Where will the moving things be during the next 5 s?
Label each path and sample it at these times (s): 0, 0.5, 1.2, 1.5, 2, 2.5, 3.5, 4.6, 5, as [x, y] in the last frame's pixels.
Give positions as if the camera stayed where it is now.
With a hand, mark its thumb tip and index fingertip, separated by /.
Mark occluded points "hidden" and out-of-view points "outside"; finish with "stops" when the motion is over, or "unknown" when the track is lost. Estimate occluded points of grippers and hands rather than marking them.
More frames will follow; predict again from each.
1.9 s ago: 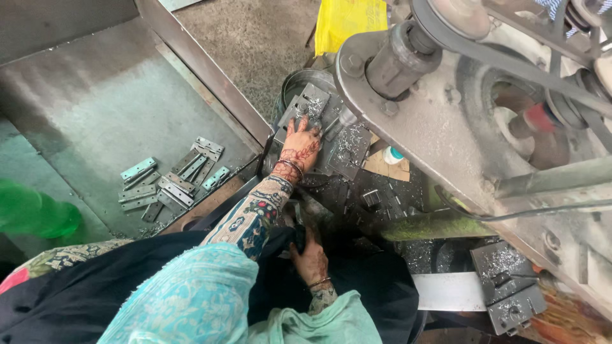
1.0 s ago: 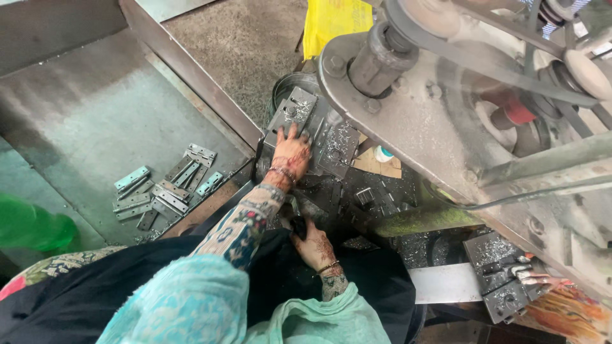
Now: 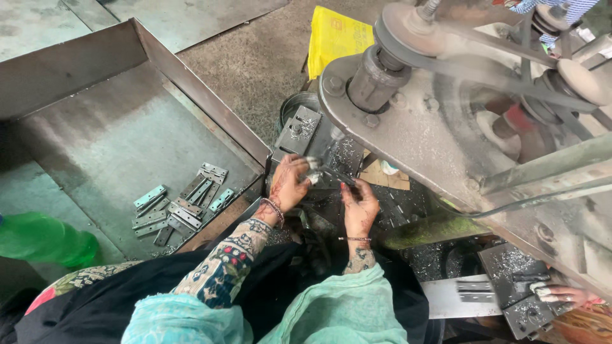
steel butt hinge: [330, 175] [311, 161] [317, 148] [317, 145] [319, 142] [318, 142] [322, 138] hidden hidden
steel butt hinge: [197, 188] [197, 188] [197, 188] [197, 188] [197, 188] [197, 188] [197, 188] [202, 180] [269, 141]
metal machine lever with black grip: [313, 247] [313, 247] [306, 243] [307, 236] [308, 237] [310, 233] [299, 254] [312, 237] [310, 238]
left hand: [309, 179]/[313, 160] [309, 171]/[312, 158] [315, 160]/[315, 154] [314, 160]/[315, 155] [316, 157]/[319, 152] [315, 159]/[319, 146] [323, 154]/[327, 141] [212, 185]/[204, 175] [279, 161]/[271, 145]
right hand: [341, 187]/[347, 178] [315, 209]/[318, 193] [299, 253]/[312, 223] [303, 246]/[313, 220] [306, 250]/[314, 230] [306, 244]/[315, 221] [295, 258]/[304, 234] [307, 246]/[314, 223] [305, 245]/[313, 222]

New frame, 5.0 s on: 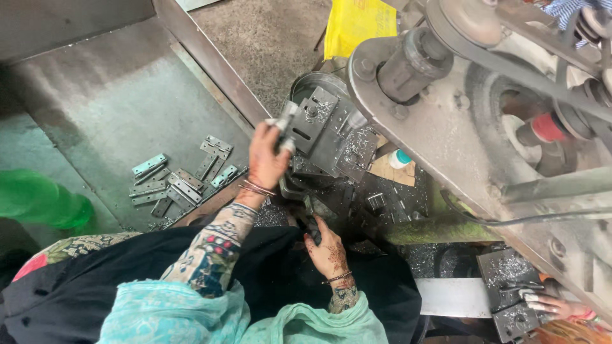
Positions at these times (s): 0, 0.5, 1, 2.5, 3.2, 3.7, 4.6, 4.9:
steel butt hinge: [285, 125] [331, 156] [329, 145] [334, 124] [335, 121] [335, 123] [311, 161] [318, 171]
left hand: [287, 147]/[281, 129] [325, 170]/[326, 158] [322, 156]/[325, 147] [329, 139]/[329, 137] [329, 142]/[331, 137] [332, 141]/[338, 130] [305, 179]/[312, 165] [311, 179]/[319, 163]
right hand: [306, 235]/[316, 213] [310, 235]/[318, 211] [309, 234]/[322, 208] [299, 240]/[316, 216] [298, 245]/[314, 224] [301, 243]/[315, 220] [303, 233]/[318, 211] [324, 211]/[334, 195]

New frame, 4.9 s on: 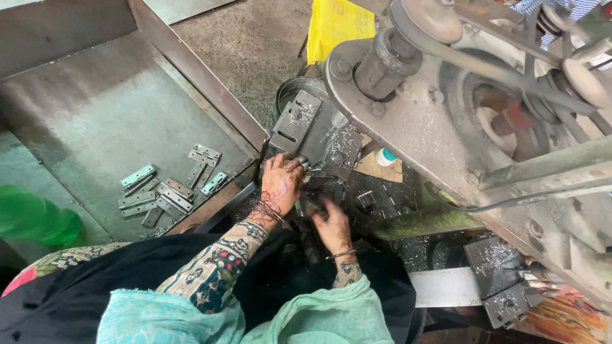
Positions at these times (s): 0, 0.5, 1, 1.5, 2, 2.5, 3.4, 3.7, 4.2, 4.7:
steel butt hinge: [304, 174] [310, 157] [310, 143] [310, 136] [313, 132] [312, 138] [318, 128] [314, 132] hidden hidden
steel butt hinge: [199, 175] [199, 175] [199, 175] [199, 175] [199, 175] [199, 175] [199, 175] [199, 175] [199, 175] [194, 163]
metal machine lever with black grip: [309, 241] [309, 241] [300, 227] [292, 241] [297, 232] [300, 234] [297, 240] [294, 248] [305, 234] [305, 233]
left hand: [298, 182]/[304, 166] [291, 157]/[293, 136] [306, 155]/[309, 147] [307, 151]/[308, 144] [311, 146]/[311, 143] [308, 153]/[311, 145] [315, 145]/[318, 136] [314, 148]/[318, 138] [206, 182]/[200, 171] [202, 179]/[189, 157]
right hand: [313, 212]/[322, 197] [320, 173]/[323, 166] [296, 237]/[307, 213] [286, 251]/[303, 222] [293, 242]/[304, 219] [293, 244]/[307, 221] [291, 247]/[303, 224] [289, 255]/[302, 231] [297, 240]/[306, 216] [296, 240]/[305, 216]

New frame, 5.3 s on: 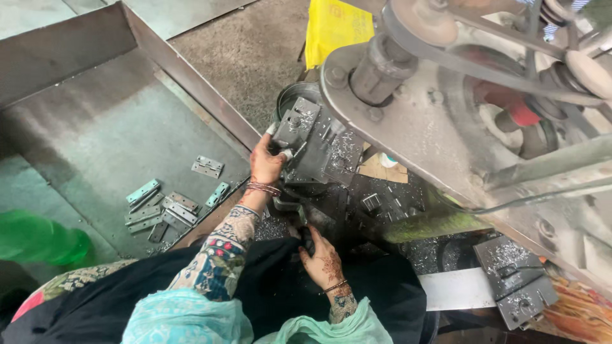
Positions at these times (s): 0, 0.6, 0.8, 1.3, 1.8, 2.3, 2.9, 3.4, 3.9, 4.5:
steel butt hinge: [290, 134] [310, 161] [314, 149] [313, 142] [312, 140] [316, 134] [316, 137] [317, 134] [300, 175] [323, 185]
metal machine lever with black grip: [308, 240] [307, 238] [304, 235] [299, 244] [302, 241] [306, 231] [308, 236] [299, 251] [305, 235] [313, 250]
left hand: [289, 155]/[274, 125] [303, 175]/[309, 161] [308, 164]/[311, 155] [311, 157]/[314, 150] [311, 155]/[314, 147] [315, 150]/[319, 140] [315, 155]/[319, 143] [318, 151]/[321, 142] [297, 191]/[303, 177] [305, 183]/[306, 172]
right hand: [301, 249]/[311, 224] [300, 248]/[316, 219] [297, 244]/[312, 221] [292, 253]/[307, 227] [296, 251]/[310, 226] [302, 243]/[314, 221] [302, 245]/[313, 222] [293, 257]/[307, 230] [299, 244]/[312, 219] [336, 195]/[341, 186]

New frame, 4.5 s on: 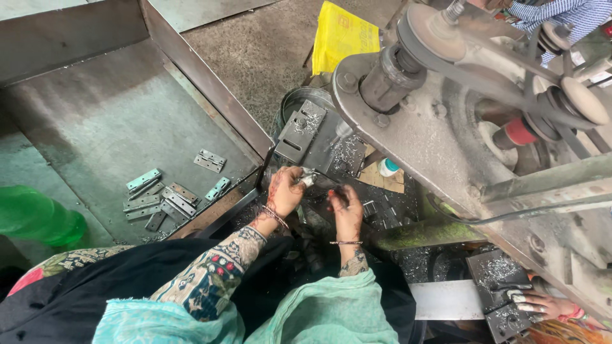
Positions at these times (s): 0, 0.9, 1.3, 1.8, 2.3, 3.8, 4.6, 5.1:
steel butt hinge: [323, 182] [314, 146] [317, 142] [318, 136] [321, 136] hidden hidden hidden
shiny bluish steel hinge: [218, 189] [218, 189] [218, 189] [218, 189] [218, 189] [219, 182] [312, 163] [314, 143]
metal machine lever with black grip: [309, 247] [299, 232] [299, 245] [294, 247] [298, 241] [307, 233] [304, 232] [298, 232]
left hand: [304, 180]/[305, 170] [309, 162]/[314, 154] [311, 159]/[313, 153] [315, 151]/[318, 142] [317, 152]/[320, 144] [224, 186]/[219, 170] [306, 178]/[314, 161] [309, 158]/[310, 153]
right hand: [333, 194]/[338, 186] [296, 241]/[307, 222] [291, 251]/[306, 228] [287, 252]/[303, 228] [292, 249]/[305, 225] [299, 239]/[311, 220] [297, 239]/[307, 216] [291, 244]/[306, 225]

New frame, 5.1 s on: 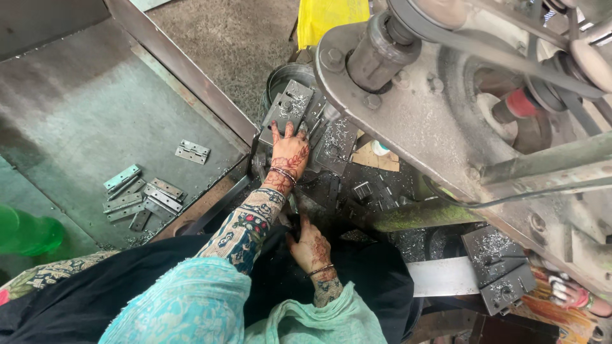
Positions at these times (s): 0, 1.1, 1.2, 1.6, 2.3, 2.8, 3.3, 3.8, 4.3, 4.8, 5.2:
shiny bluish steel hinge: [307, 132] [308, 127] [308, 123] [311, 117] [291, 160] [317, 175] [299, 143] [305, 135] [305, 134] [305, 134] [309, 127]
metal machine lever with black grip: [295, 226] [296, 230] [296, 224] [291, 238] [297, 229] [307, 241] [307, 241] [298, 230] [296, 229] [293, 242] [288, 247]
left hand: [303, 147]/[303, 142] [305, 143]/[308, 135] [307, 139]/[311, 130] [312, 135]/[316, 123] [288, 178]/[294, 163] [294, 174]/[295, 161] [298, 162]/[301, 142] [302, 150]/[304, 144] [302, 147]/[305, 141] [306, 146]/[312, 137] [309, 142]/[311, 134]
right hand: [289, 239]/[304, 217] [291, 237]/[305, 215] [292, 234]/[303, 212] [285, 245]/[300, 221] [290, 236]/[304, 212] [329, 190]/[338, 176] [313, 174]/[319, 160] [293, 242]/[308, 213] [291, 238]/[303, 213] [286, 248]/[303, 222] [282, 252]/[297, 224]

